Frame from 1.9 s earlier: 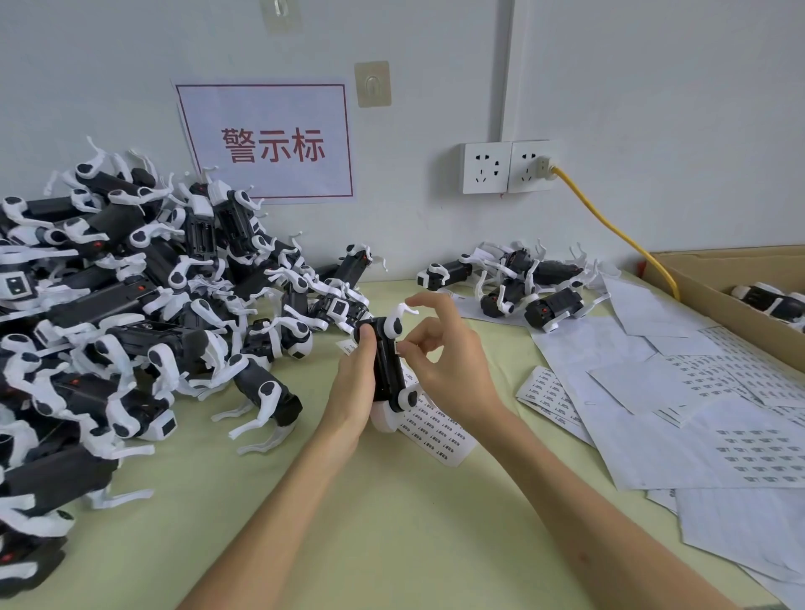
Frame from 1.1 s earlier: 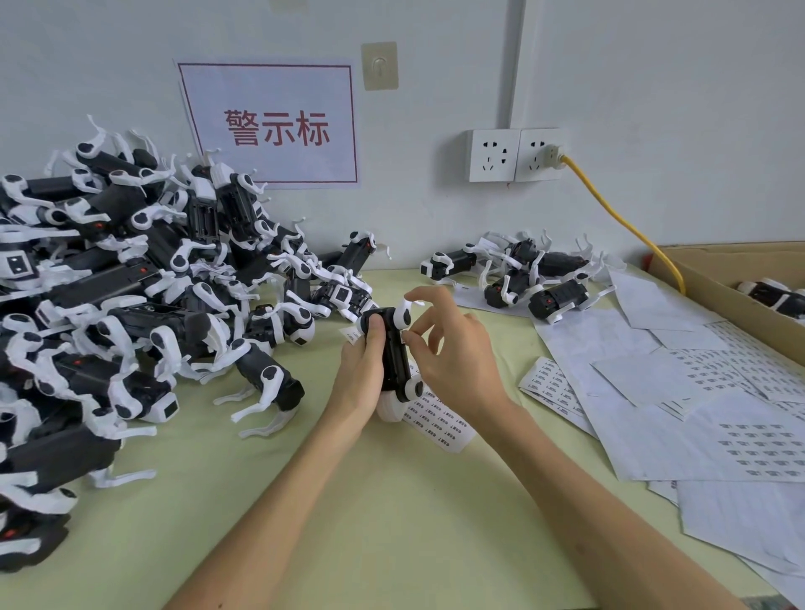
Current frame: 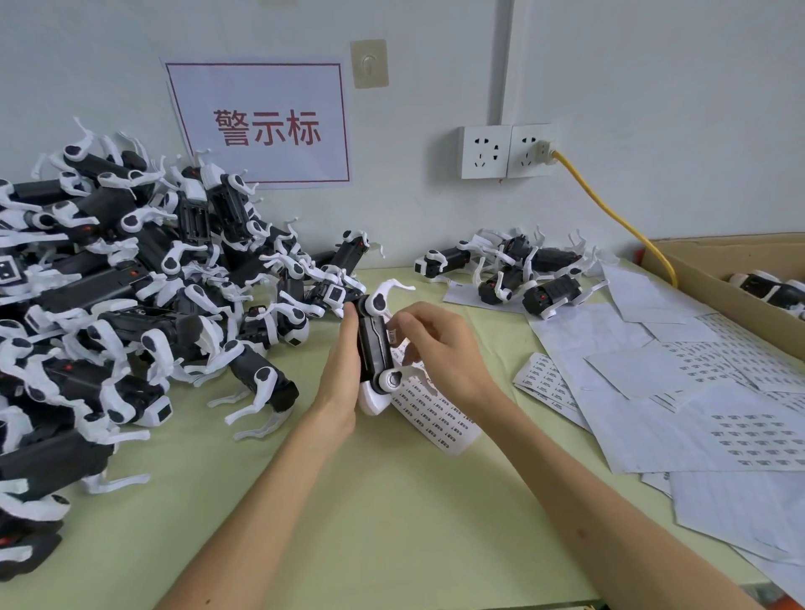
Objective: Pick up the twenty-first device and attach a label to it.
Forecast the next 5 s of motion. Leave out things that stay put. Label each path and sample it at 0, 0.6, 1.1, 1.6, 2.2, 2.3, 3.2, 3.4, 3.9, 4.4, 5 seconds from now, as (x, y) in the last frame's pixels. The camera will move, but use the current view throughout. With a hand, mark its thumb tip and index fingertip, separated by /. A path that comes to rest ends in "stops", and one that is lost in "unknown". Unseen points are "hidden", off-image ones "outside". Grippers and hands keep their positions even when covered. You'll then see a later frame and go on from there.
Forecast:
white label sheet: (424, 402) (420, 403) (419, 401) (419, 401) (422, 399) (422, 400) (446, 417) (450, 417) (445, 416) (450, 422) (433, 411)
left hand: (351, 303)/(396, 321) (356, 306)/(401, 331) (362, 309)/(395, 323) (364, 310)/(398, 332) (366, 308)/(402, 331) (363, 308)/(401, 332) (371, 308)/(414, 333) (371, 309)/(412, 333) (365, 308)/(409, 328) (375, 310)/(415, 339) (372, 304)/(405, 326)
right hand: (404, 318)/(392, 333) (396, 329)/(401, 295) (398, 331)/(398, 299) (398, 332)/(398, 301) (395, 333)/(406, 301) (394, 332)/(408, 302) (387, 329)/(404, 341) (389, 331)/(403, 341) (385, 337)/(400, 345) (394, 331)/(405, 343) (417, 336)/(390, 305)

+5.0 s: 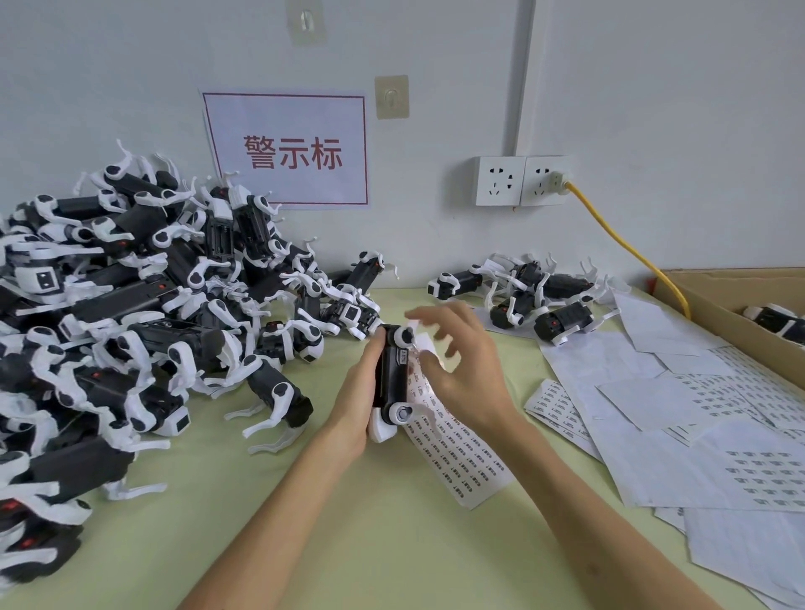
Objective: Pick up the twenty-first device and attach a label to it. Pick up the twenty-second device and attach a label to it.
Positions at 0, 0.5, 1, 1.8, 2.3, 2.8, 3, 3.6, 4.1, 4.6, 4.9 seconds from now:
black and white robot dog toy: (392, 375) (419, 383) (589, 249) hidden hidden hidden hidden hidden hidden hidden hidden
black and white robot dog toy: (275, 391) (275, 391) (275, 391) (275, 391) (258, 431) (319, 384) (383, 338) (409, 335) (322, 347) (324, 356) (329, 360)
white label sheet: (447, 434) (447, 423) (428, 410) (417, 416) (417, 416) (417, 416) (417, 416) (417, 416) (404, 411) (438, 416) (448, 411)
left hand: (389, 325)/(419, 347) (371, 346)/(403, 355) (370, 370)/(382, 349) (330, 343)/(324, 334) (325, 355)/(322, 365) (315, 383)/(341, 351) (375, 338)/(377, 309) (392, 318)/(423, 332) (333, 317)/(336, 330) (345, 329)/(346, 338) (353, 333)/(353, 339)
right hand: (431, 358)/(406, 327) (450, 368)/(461, 363) (599, 297)/(587, 287) (468, 332)/(454, 339) (449, 343)/(436, 356) (429, 359)/(419, 376) (414, 342)/(394, 356) (426, 342)/(406, 341) (394, 405)/(421, 373) (426, 405)/(417, 366) (402, 408)/(415, 350)

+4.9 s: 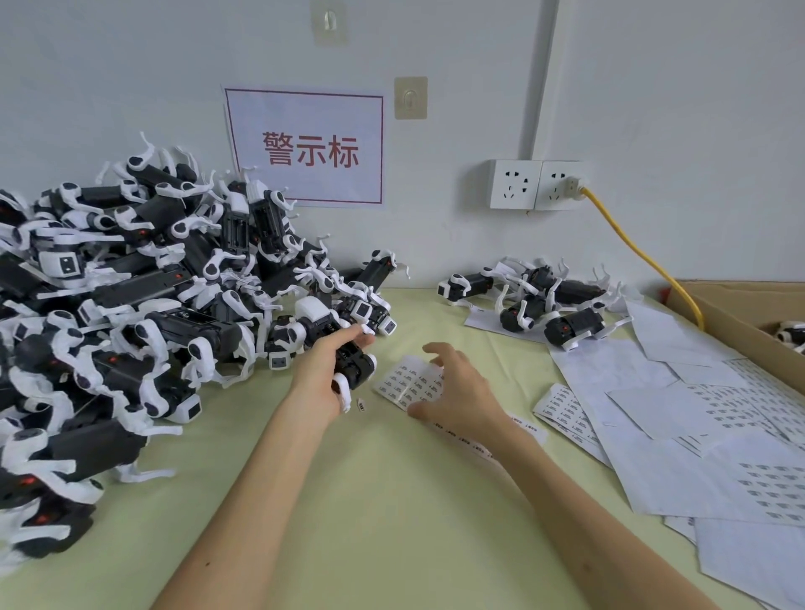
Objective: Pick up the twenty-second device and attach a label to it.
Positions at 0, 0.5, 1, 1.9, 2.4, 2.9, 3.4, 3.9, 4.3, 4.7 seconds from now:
black and white robot dog toy: (342, 353) (359, 341) (377, 346) (381, 350) (384, 350) (381, 348) (384, 349) (390, 352) (376, 346) (383, 350)
white label sheet: (455, 411) (450, 406) (457, 403) (468, 387) (452, 385) (451, 379) (450, 381) (441, 367) (433, 377) (437, 383)
left hand: (364, 329)/(364, 335) (397, 326)/(397, 330) (419, 353)/(403, 342) (421, 341)/(413, 344) (415, 350)/(406, 347) (414, 344)/(404, 342) (416, 348)/(406, 345) (428, 352)/(418, 344) (416, 344)/(401, 336) (423, 349)/(411, 344)
right hand: (410, 406)/(424, 349) (450, 362)/(423, 343) (422, 359)/(423, 348) (420, 360)/(419, 351) (424, 365)/(422, 359) (419, 356)/(421, 354) (422, 362)/(430, 362) (443, 346)/(437, 343) (427, 350)/(421, 345) (425, 351)/(425, 352)

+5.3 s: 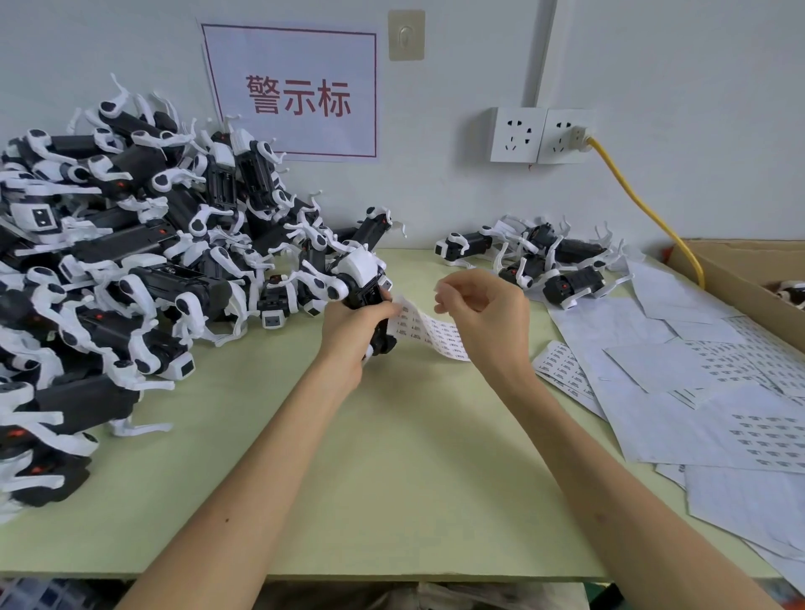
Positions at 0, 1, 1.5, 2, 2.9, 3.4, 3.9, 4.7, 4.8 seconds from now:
black and white robot dog toy: (367, 303) (375, 301) (382, 303) (383, 303) (376, 297) (382, 282) (389, 278) (431, 308) (424, 301)
white label sheet: (435, 332) (457, 350) stops
left hand: (399, 306)/(389, 296) (417, 304)/(401, 299) (417, 307)/(408, 300) (419, 304)/(410, 302) (407, 285)/(398, 289) (376, 262)/(408, 275) (377, 257)/(420, 274) (435, 290)/(450, 306) (429, 284)/(444, 297)
right hand: (448, 292)/(441, 291) (444, 314)/(416, 279) (430, 300)/(429, 309) (431, 303)/(434, 312) (426, 292)/(432, 286) (406, 304)/(439, 254) (407, 297)/(440, 252) (453, 267)/(458, 249) (457, 263)/(468, 252)

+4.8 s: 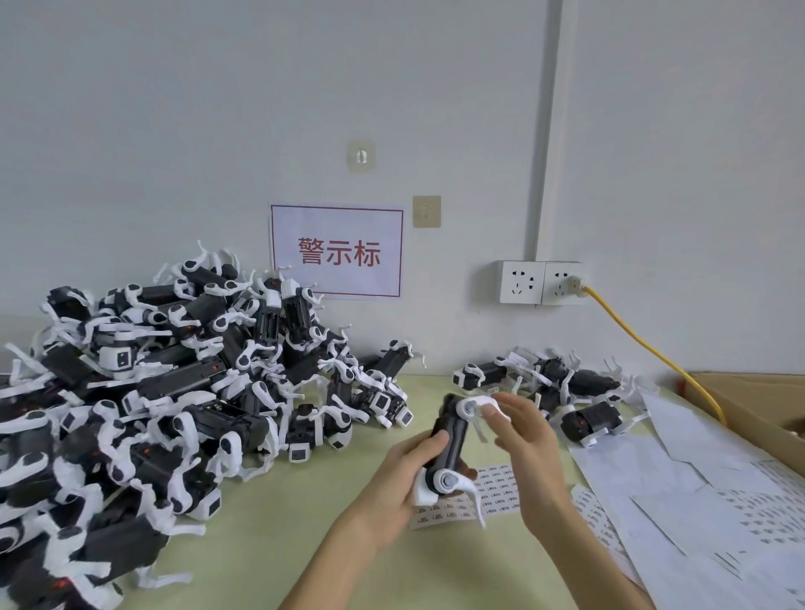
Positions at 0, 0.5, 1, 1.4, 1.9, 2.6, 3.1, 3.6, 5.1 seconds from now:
black and white robot dog toy: (447, 445) (431, 431) (442, 441) (445, 444) (445, 444) (445, 442) (445, 443) (446, 440) (435, 448)
left hand: (451, 431)/(465, 442) (440, 422)/(447, 424) (455, 441)/(452, 423) (458, 445)/(454, 425) (459, 445)/(455, 423) (459, 445)/(453, 423) (460, 445)/(453, 425) (453, 433)/(465, 428) (440, 434)/(454, 449)
right hand: (476, 410)/(485, 398) (471, 424)/(468, 433) (466, 427)/(463, 441) (465, 428)/(464, 443) (467, 427)/(465, 441) (468, 427)/(465, 441) (467, 428)/(468, 443) (462, 424)/(467, 442) (475, 441)/(457, 426)

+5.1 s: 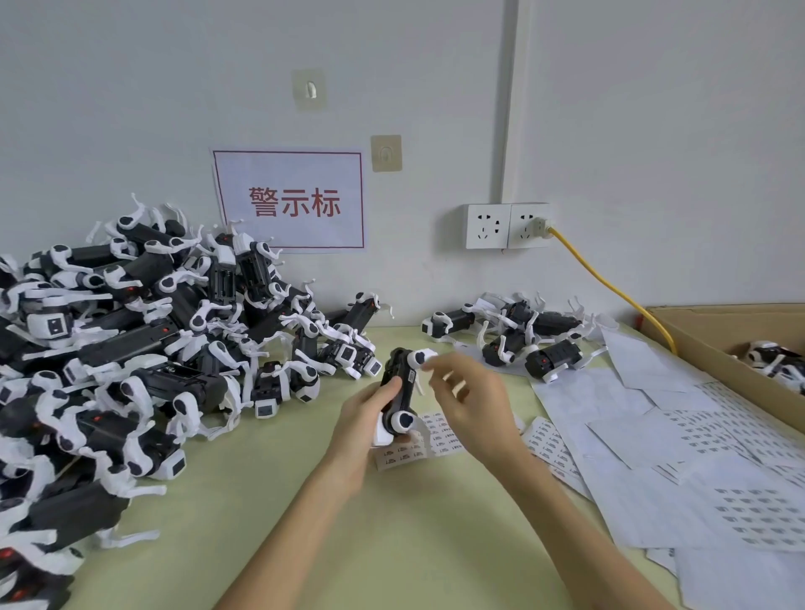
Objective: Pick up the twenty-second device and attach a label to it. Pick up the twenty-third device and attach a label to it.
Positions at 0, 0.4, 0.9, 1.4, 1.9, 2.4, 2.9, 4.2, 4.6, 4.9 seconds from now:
black and white robot dog toy: (399, 392) (413, 402) (405, 405) (409, 431) (412, 429) (413, 429) (404, 424) hidden hidden hidden
black and white robot dog toy: (335, 350) (335, 350) (335, 350) (335, 350) (335, 350) (335, 350) (335, 350) (335, 350) (334, 379) (329, 380)
left hand: (403, 379)/(418, 392) (395, 369)/(414, 384) (414, 395)/(429, 386) (414, 411)/(439, 410) (418, 416)/(445, 397) (419, 415)/(444, 400) (406, 380)/(436, 413) (330, 398)/(312, 345) (339, 408)/(326, 376) (330, 400)/(318, 377)
right hand: (438, 383)/(419, 369) (430, 414)/(421, 367) (423, 398)/(427, 359) (419, 398)/(416, 369) (423, 399)/(419, 372) (425, 396)/(420, 374) (427, 386)/(432, 385) (515, 368)/(507, 365) (510, 369)/(502, 366) (507, 369)/(500, 367)

